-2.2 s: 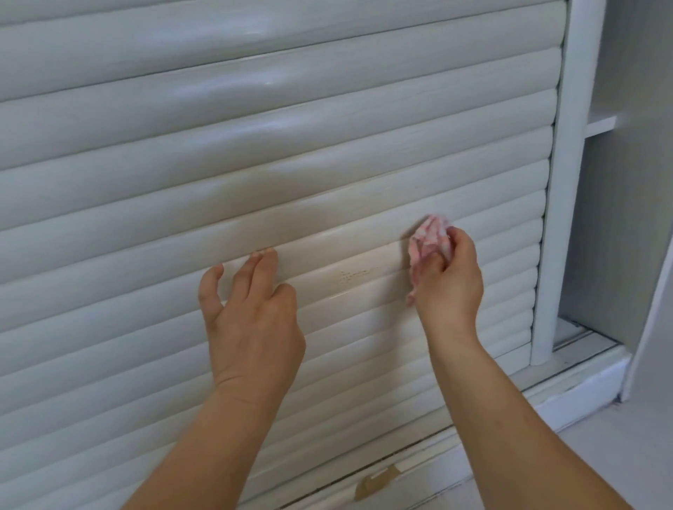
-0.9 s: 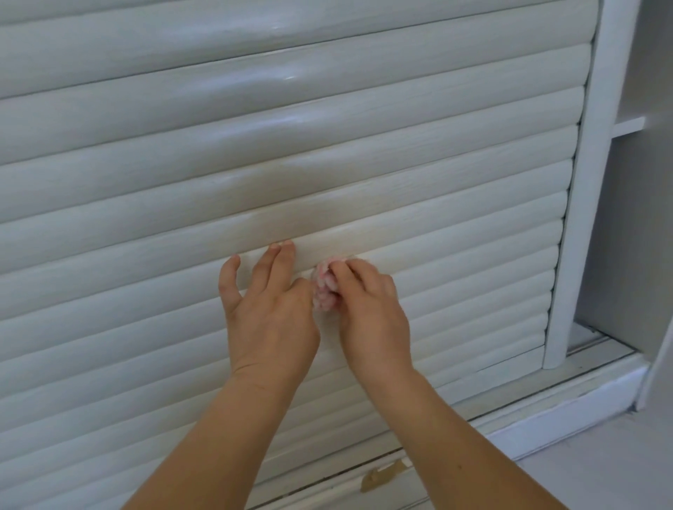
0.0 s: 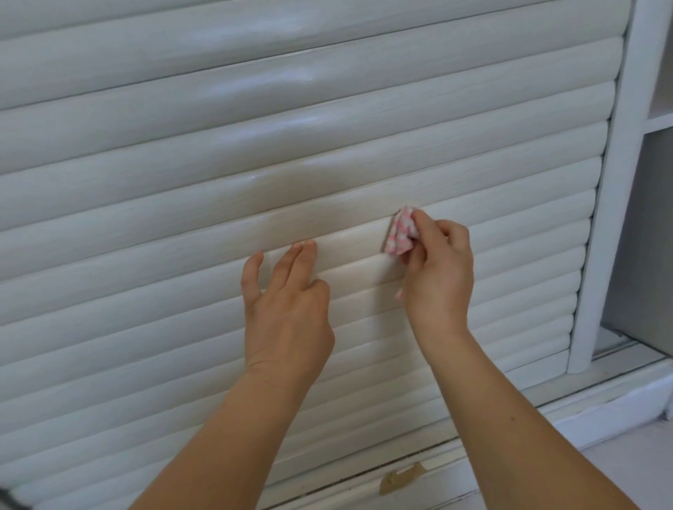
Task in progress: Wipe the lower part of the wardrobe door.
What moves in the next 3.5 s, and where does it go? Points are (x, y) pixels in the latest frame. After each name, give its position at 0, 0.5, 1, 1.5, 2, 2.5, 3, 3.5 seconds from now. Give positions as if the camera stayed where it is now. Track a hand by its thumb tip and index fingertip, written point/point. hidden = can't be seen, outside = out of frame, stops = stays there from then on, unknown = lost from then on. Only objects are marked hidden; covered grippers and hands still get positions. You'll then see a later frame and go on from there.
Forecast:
pink checkered cloth: (401, 233) (328, 283) (438, 254) (339, 311) (444, 278) (456, 276) (531, 244) (371, 272)
left hand: (299, 319)/(314, 322) (307, 318)/(326, 322) (279, 351)/(298, 358) (283, 345)/(300, 341) (288, 352)/(302, 354) (345, 345)/(351, 342) (345, 347)/(351, 348) (321, 361)/(338, 356)
right hand: (415, 234)/(405, 208) (328, 308)/(313, 273) (444, 266)/(443, 241) (323, 342)/(307, 315) (447, 292)/(436, 270) (463, 294)/(449, 263) (511, 247)/(530, 219) (368, 294)/(362, 260)

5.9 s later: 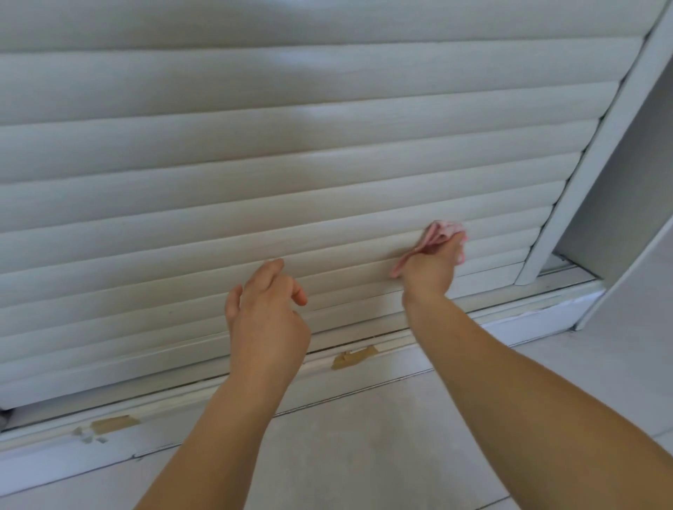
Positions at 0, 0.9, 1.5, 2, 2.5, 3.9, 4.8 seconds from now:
pink checkered cloth: (436, 241) (257, 297) (193, 289) (191, 284) (91, 285) (142, 287) (135, 302)
left hand: (276, 317)/(300, 297) (139, 372)/(160, 346) (59, 402)/(79, 374) (32, 399)/(51, 366) (54, 382)/(69, 353) (63, 386)/(62, 354) (8, 411)/(20, 377)
right hand: (411, 265)/(456, 229) (264, 308)/(277, 264) (160, 313)/(181, 270) (208, 308)/(168, 297) (107, 321)/(72, 302) (149, 308)/(130, 291) (154, 310)/(127, 294)

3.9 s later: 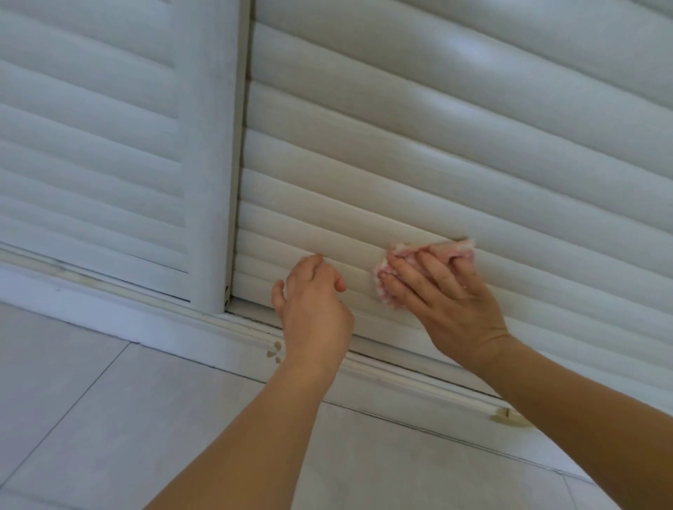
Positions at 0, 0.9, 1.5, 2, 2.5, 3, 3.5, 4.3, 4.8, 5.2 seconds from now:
pink checkered cloth: (415, 265) (404, 274) (420, 302) (268, 204) (331, 289) (485, 338) (458, 316) (444, 289) (504, 309) (448, 280)
left hand: (321, 311)/(341, 287) (274, 307)/(296, 286) (275, 312)/(297, 292) (257, 322)/(274, 300) (271, 327)/(288, 307) (338, 329)/(362, 314) (357, 328)/(380, 315) (356, 325)/(379, 307) (330, 310)/(351, 299) (317, 305)/(341, 294)
right hand: (419, 287)/(395, 261) (426, 292)/(394, 263) (437, 321)/(406, 286) (272, 231)/(259, 189) (347, 309)/(326, 289) (505, 370)/(471, 340) (476, 313)/(479, 305) (456, 286)/(457, 282) (509, 299)/(508, 295) (457, 288)/(448, 272)

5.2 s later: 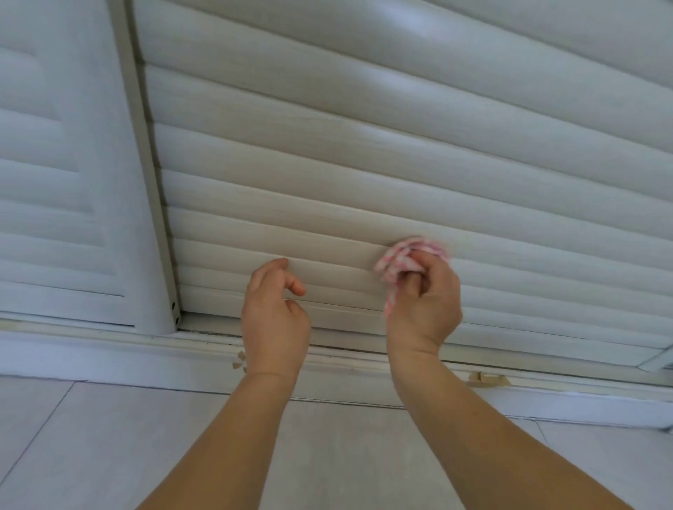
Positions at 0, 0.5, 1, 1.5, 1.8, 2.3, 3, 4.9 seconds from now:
pink checkered cloth: (405, 260) (271, 245) (413, 270) (308, 267) (406, 289) (515, 317) outside hidden
left hand: (275, 307)/(298, 291) (250, 314)/(269, 296) (268, 308)/(290, 292) (261, 307)/(280, 290) (311, 311)/(337, 295) (395, 316)/(428, 299) outside unknown
right hand: (415, 266)/(404, 252) (288, 255)/(278, 242) (420, 283)/(412, 267) (318, 282)/(299, 273) (425, 305)/(399, 290) (530, 316)/(518, 291) outside unknown

